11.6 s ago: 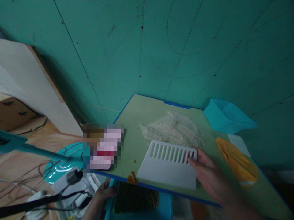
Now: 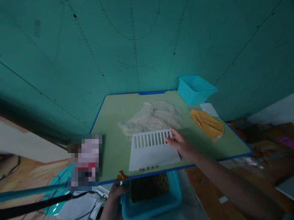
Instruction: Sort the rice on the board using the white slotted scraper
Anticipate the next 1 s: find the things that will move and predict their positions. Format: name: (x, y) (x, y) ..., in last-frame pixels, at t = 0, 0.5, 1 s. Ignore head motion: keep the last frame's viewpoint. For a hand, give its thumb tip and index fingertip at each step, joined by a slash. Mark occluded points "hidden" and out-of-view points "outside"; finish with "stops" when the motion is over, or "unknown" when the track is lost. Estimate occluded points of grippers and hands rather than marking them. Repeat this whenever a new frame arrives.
white slotted scraper: (153, 150) (155, 154) (156, 164)
small cluster of tan beans: (148, 168) (151, 173) (149, 174)
left hand: (128, 185)/(121, 183) (129, 191)/(123, 186) (128, 191)/(124, 186)
right hand: (166, 140)/(165, 137) (167, 143)/(166, 141) (176, 158)/(171, 152)

